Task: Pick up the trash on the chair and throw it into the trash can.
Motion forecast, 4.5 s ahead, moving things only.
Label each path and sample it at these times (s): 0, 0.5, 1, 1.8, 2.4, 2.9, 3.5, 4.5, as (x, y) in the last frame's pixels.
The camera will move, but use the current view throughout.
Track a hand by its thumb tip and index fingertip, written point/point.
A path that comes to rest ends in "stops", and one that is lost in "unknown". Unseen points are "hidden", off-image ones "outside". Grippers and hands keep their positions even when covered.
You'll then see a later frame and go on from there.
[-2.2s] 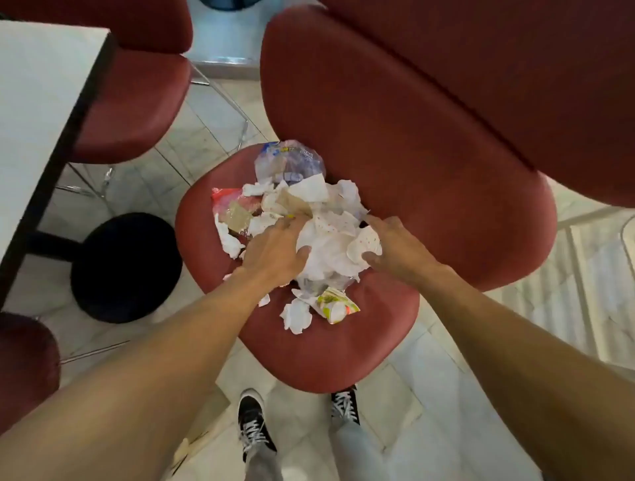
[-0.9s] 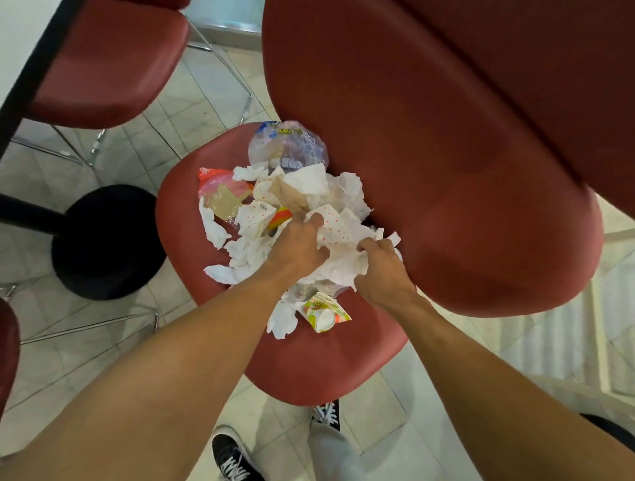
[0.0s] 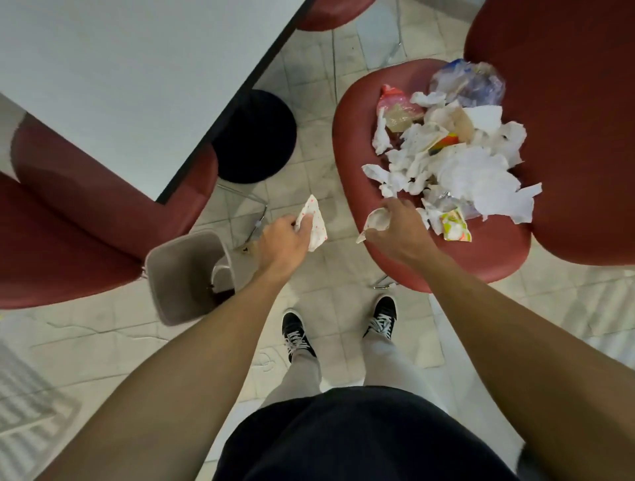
flattened dotted paper cup: (313, 223) (167, 291) hidden hidden hidden hidden hidden hidden
crushed paper cup: (375, 223) (208, 268) hidden hidden hidden hidden hidden hidden
small crumpled white tissue: (424, 218) (424, 218) (424, 218) (424, 218) (420, 220) (408, 210) (294, 216) hidden
yellow-green wrapper: (455, 226) (455, 226) (455, 226) (455, 226) (444, 224) (442, 221) (340, 204) (194, 281)
left hand: (307, 214)/(301, 232) (156, 280)/(159, 299) (170, 277)/(170, 285) (407, 216)/(390, 206) (422, 230)/(415, 210) (399, 215)/(401, 211) (286, 225)/(289, 213) (175, 281)/(164, 268)
right hand: (367, 231)/(378, 206) (198, 278)/(207, 248) (211, 280)/(216, 236) (438, 235)/(447, 208) (439, 232)/(461, 204) (434, 224)/(454, 207) (325, 222)/(346, 190) (197, 276)/(206, 230)

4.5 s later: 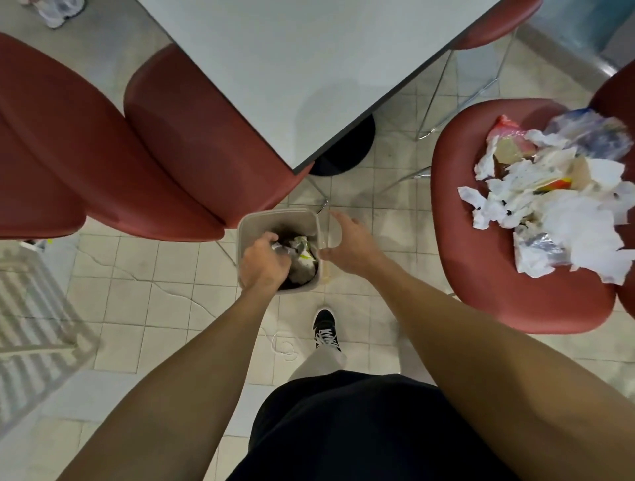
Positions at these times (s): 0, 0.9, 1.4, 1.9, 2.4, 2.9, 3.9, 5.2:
large white tissue: (580, 224) (580, 224) (568, 228) (563, 231) (560, 223) (510, 189) (273, 245) (276, 256)
left hand: (286, 249)/(277, 234) (545, 224)/(543, 206) (557, 224)/(572, 206) (566, 200)/(568, 197) (592, 194)/(594, 190) (533, 158)/(533, 155) (235, 245)/(240, 239) (482, 241)/(482, 231)
right hand: (320, 250)/(333, 208) (590, 251)/(608, 232) (587, 251)/(603, 222) (622, 244)/(622, 230) outside/(628, 224) outside/(631, 178) (291, 231)/(278, 235) (541, 265)/(540, 250)

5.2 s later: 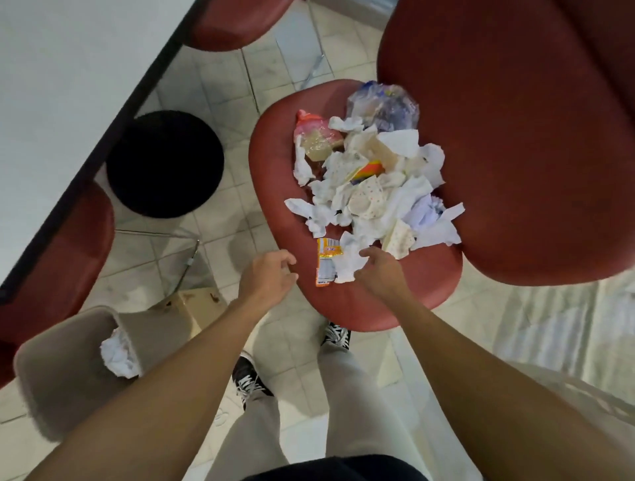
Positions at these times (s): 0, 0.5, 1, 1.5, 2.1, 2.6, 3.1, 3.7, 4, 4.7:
orange and silver wrapper: (326, 261) (327, 250) (324, 262) (317, 246) (277, 240) (149, 308) (97, 353) (113, 359) (120, 361) (120, 361)
flattened cream paper cup: (398, 239) (393, 235) (397, 235) (403, 229) (322, 231) (158, 311) (38, 390) hidden hidden hidden
left hand: (295, 273)/(294, 261) (335, 277)/(336, 244) (330, 263)/(332, 251) (318, 245)/(316, 247) (262, 253)/(261, 246) (86, 354)/(87, 347) outside (78, 370)/(70, 357) (202, 311)/(194, 293) (339, 270)/(352, 245)
right hand: (359, 275)/(360, 256) (378, 246)/(397, 218) (394, 256)/(400, 228) (404, 243)/(408, 225) (325, 254)/(331, 232) (161, 337)/(165, 306) (31, 410)/(44, 367) (154, 343)/(164, 314) (276, 289)/(283, 264) (384, 260)/(384, 236)

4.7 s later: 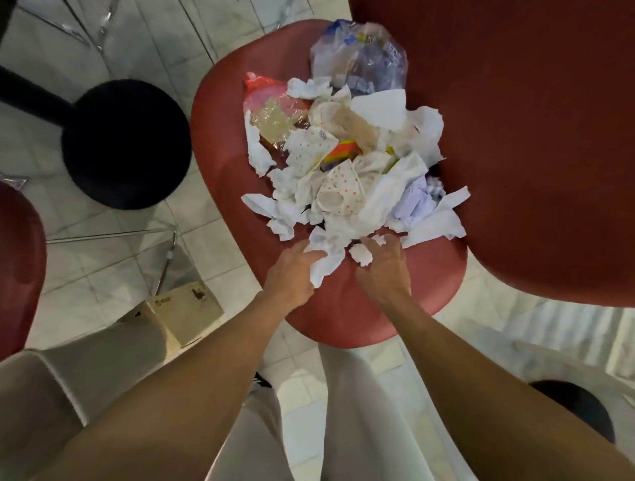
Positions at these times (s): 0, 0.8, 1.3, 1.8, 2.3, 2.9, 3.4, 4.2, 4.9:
crumpled white tissue piece: (325, 254) (286, 256) (204, 295) (59, 411) outside hidden hidden hidden hidden
small white tissue scrap: (363, 252) (349, 264) (264, 301) (124, 372) outside hidden hidden hidden hidden
polka-dot paper cup: (340, 189) (340, 189) (340, 189) (340, 189) (340, 189) (340, 189) (340, 189) (339, 190) (229, 287)
torn white tissue: (349, 224) (349, 224) (349, 224) (349, 224) (349, 224) (349, 224) (349, 224) (358, 233) (297, 278)
left hand: (308, 284)/(324, 250) (280, 273)/(286, 266) (193, 316)/(197, 307) (21, 442)/(22, 419) outside (66, 390)/(68, 373) (289, 258)/(290, 239) (346, 199)/(332, 179) (217, 273)/(214, 275)
right hand: (363, 268)/(364, 235) (356, 271)/(355, 255) (260, 320)/(264, 298) (99, 410)/(101, 371) outside (154, 388)/(163, 348) (371, 277)/(381, 251) (385, 233)/(375, 228) (323, 282)/(332, 237)

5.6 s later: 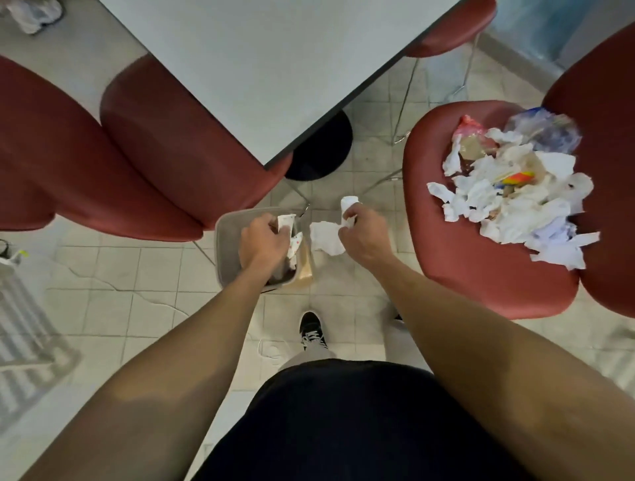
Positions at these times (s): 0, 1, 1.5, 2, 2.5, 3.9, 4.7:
crumpled lavender paper: (552, 234) (552, 234) (552, 234) (552, 234) (561, 233) (392, 203) (240, 254)
white tissue strip: (567, 253) (567, 253) (567, 253) (559, 251) (528, 267) (418, 206) (261, 244)
left hand: (285, 225)/(282, 229) (326, 222)/(328, 222) (471, 208)/(469, 207) (537, 223)/(539, 212) (552, 234)/(566, 230) (375, 193)/(387, 193) (230, 243)/(231, 238)
right hand: (347, 230)/(344, 215) (382, 221)/(380, 213) (508, 222)/(505, 215) (567, 249)/(585, 233) (550, 262)/(548, 257) (444, 204)/(440, 207) (266, 241)/(259, 231)

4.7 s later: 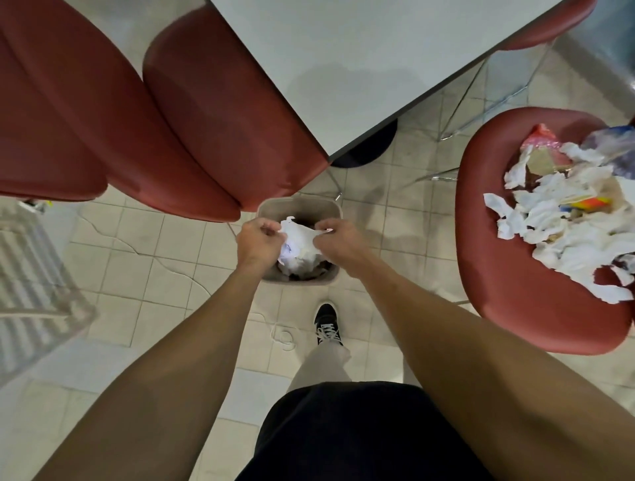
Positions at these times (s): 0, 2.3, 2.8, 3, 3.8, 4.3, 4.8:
crumpled lavender paper: (289, 248) hidden hidden hidden (326, 247) stops
crumpled white napkin: (575, 254) (589, 250) (621, 248) (631, 241) (428, 206) (295, 232) (310, 248)
twisted white tissue piece: (609, 293) (617, 292) outside outside (474, 209) (326, 213) hidden
left hand: (279, 234)/(281, 229) (586, 262)/(586, 263) (609, 249)/(610, 244) (611, 239)/(613, 234) (418, 209)/(415, 200) (281, 237)/(285, 229) (296, 243)/(308, 229)
right hand: (322, 239)/(313, 226) (617, 305)/(606, 302) outside outside (485, 229)/(478, 228) (344, 231)/(340, 232) (364, 246)/(365, 228)

